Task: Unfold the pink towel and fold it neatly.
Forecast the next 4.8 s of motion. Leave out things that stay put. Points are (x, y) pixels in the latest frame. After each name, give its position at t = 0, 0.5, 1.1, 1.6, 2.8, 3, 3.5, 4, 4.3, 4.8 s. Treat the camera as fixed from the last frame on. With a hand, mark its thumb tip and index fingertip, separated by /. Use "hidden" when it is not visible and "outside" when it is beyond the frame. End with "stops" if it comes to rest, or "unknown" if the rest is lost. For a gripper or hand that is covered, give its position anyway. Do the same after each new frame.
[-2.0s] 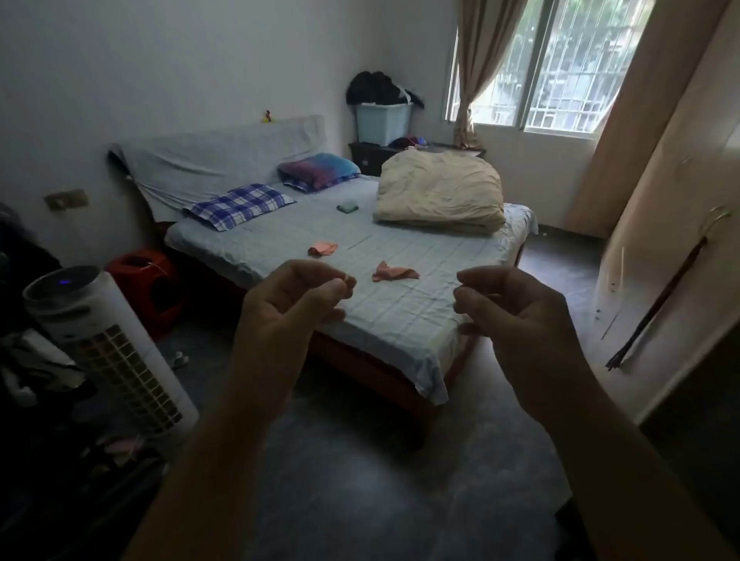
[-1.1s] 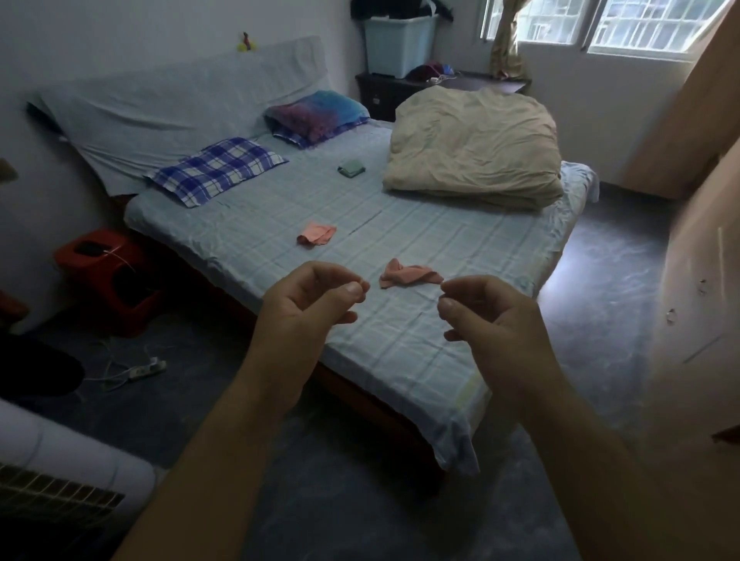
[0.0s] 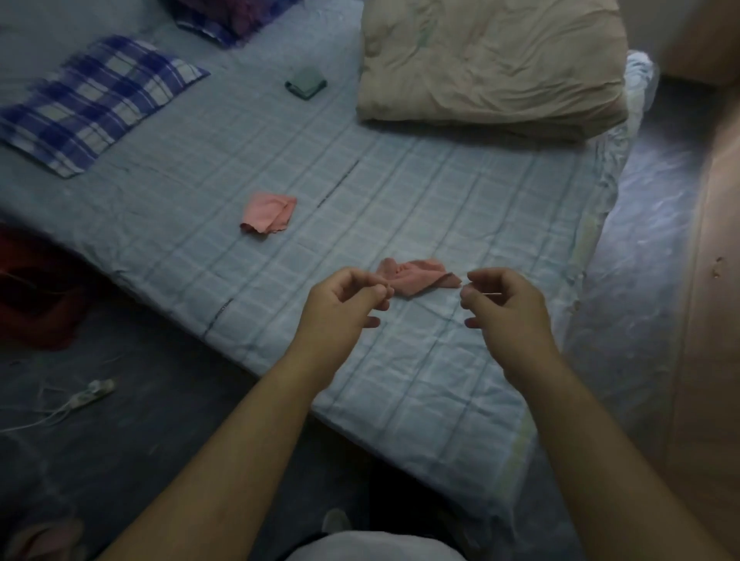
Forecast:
pink towel: (415, 276) (415, 276) (407, 274) (408, 269) (405, 274) (413, 266) (422, 258) stops
left hand: (378, 291)/(383, 292) (408, 275)/(413, 270) (414, 291)/(408, 276) (416, 288)/(408, 271) (401, 240)/(397, 248) (399, 237)/(396, 254) (407, 222)/(398, 231) (394, 211)/(399, 217) (368, 216)/(391, 214) (370, 225)/(376, 225)
right hand: (465, 287)/(468, 276) (454, 267)/(453, 261) (438, 281)/(432, 270) (439, 283)/(435, 277) (442, 233)/(435, 245) (441, 235)/(436, 252) (449, 226)/(450, 241) (449, 225)/(461, 238) (451, 231)/(469, 247) (480, 256)/(475, 260)

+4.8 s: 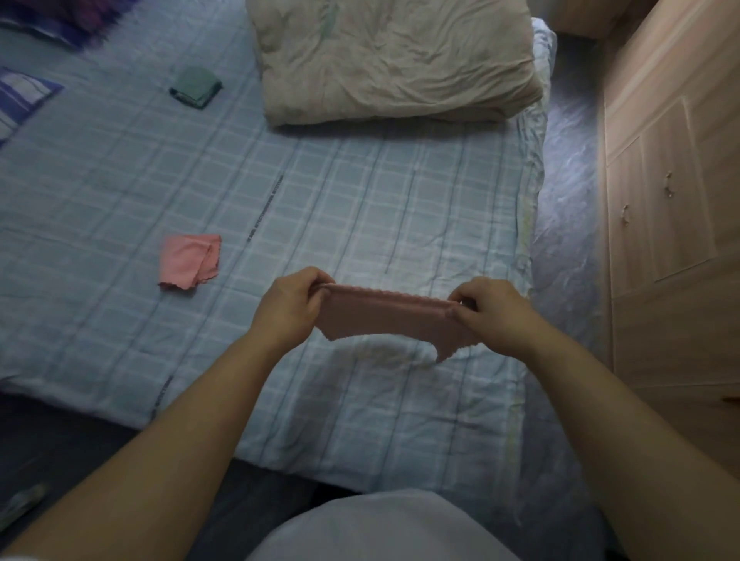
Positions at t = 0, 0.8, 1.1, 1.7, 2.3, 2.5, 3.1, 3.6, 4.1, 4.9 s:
pink towel: (391, 316) (404, 237) (387, 295) (379, 337) (379, 338) (375, 341) (375, 340) (380, 344) stops
left hand: (325, 288)/(332, 286) (336, 223)/(344, 219) (334, 319)/(337, 315) (320, 394)/(327, 389) (370, 341)/(371, 320) (364, 351)/(360, 327) (365, 349)/(360, 325) (349, 347)/(340, 321) (358, 313)/(350, 289) (340, 292)/(339, 286)
right hand: (453, 304)/(449, 308) (478, 246)/(464, 246) (450, 330)/(440, 326) (425, 399)/(414, 397) (385, 345)/(389, 324) (380, 351)/(387, 329) (382, 348)/(390, 328) (411, 344)/(426, 323) (390, 316)/(406, 295) (424, 301)/(425, 298)

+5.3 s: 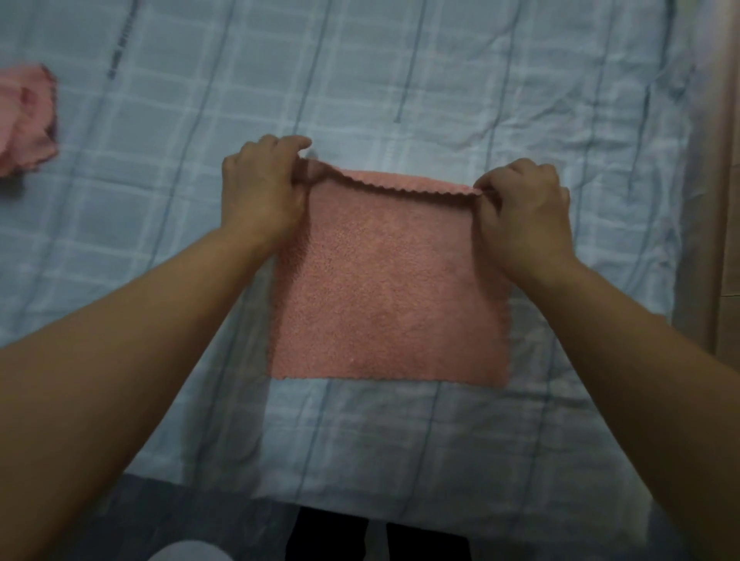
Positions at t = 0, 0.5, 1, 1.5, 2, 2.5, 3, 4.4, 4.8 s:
pink towel: (392, 275) (394, 291) (393, 316) (391, 326) (392, 338) (387, 317) (388, 325) (398, 326) (391, 326)
left hand: (302, 176)/(301, 141) (292, 227)/(292, 216) (286, 322)/(288, 293) (275, 370)/(279, 337) (328, 356)/(324, 310) (369, 323)/(350, 270) (328, 329)/(294, 275) (525, 367)/(473, 350) (501, 360)/(470, 346)
right hand: (486, 190)/(482, 185) (492, 233)/(492, 231) (496, 331)/(487, 317) (491, 375)/(484, 365) (460, 355)/(463, 328) (398, 323)/(426, 269) (454, 308)/(488, 265) (485, 287)/(492, 283) (495, 290)/(494, 272)

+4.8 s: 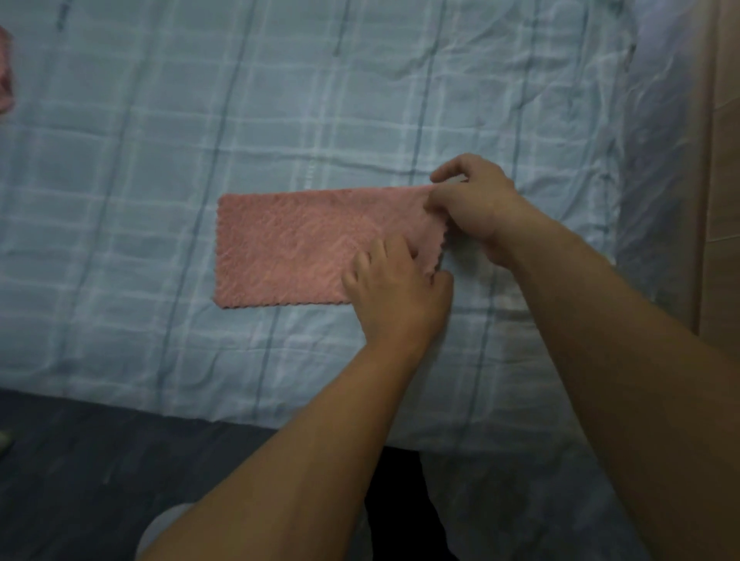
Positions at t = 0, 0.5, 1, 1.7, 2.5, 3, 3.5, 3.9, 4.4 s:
pink towel: (332, 245) (287, 240) (260, 247) (258, 249) (257, 248) (257, 248) (260, 243) (276, 244) (234, 218)
left hand: (440, 272)/(410, 262) (381, 258)/(358, 265) (269, 277)/(234, 265) (236, 259)/(226, 266) (219, 270)/(211, 283) (218, 263)/(190, 260) (218, 238)/(193, 227) (243, 228)/(222, 211) (188, 192)/(183, 189)
right hand: (430, 203)/(428, 186) (337, 176)/(335, 189) (266, 209)/(251, 201) (229, 188)/(239, 192) (219, 191)/(233, 192) (226, 187)/(247, 178) (260, 175)/(301, 146) (280, 209)/(310, 203) (257, 185)/(257, 182)

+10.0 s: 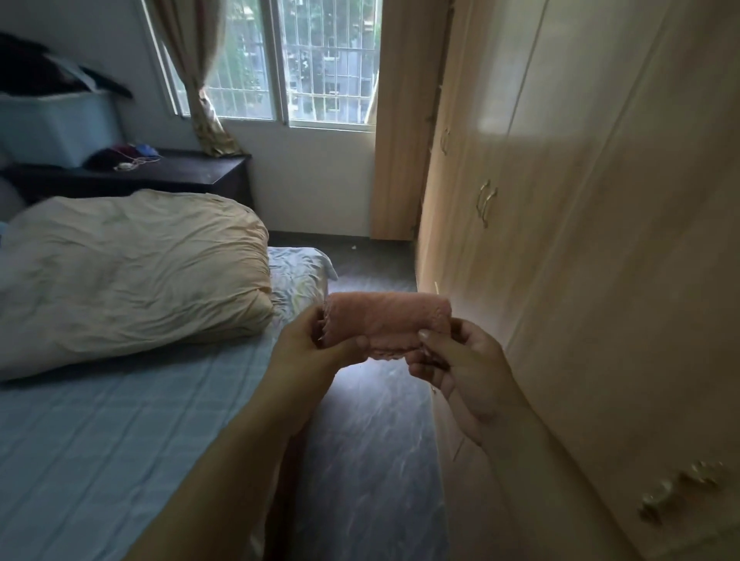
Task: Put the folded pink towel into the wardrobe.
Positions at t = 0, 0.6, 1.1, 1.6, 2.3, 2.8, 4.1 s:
pink towel: (387, 323) (349, 209) (365, 178) (369, 155) (375, 138) (381, 133) (391, 151)
left hand: (368, 347)/(354, 317) (336, 220)/(329, 207) (354, 185)/(350, 178) (359, 158)/(356, 152) (367, 139)/(365, 136) (373, 134)/(372, 132) (383, 151)/(386, 149)
right hand: (423, 334)/(421, 327) (369, 213)/(369, 212) (379, 177)/(380, 180) (379, 156)/(380, 159) (384, 142)/(384, 142) (388, 136)/(389, 136) (392, 153)/(394, 154)

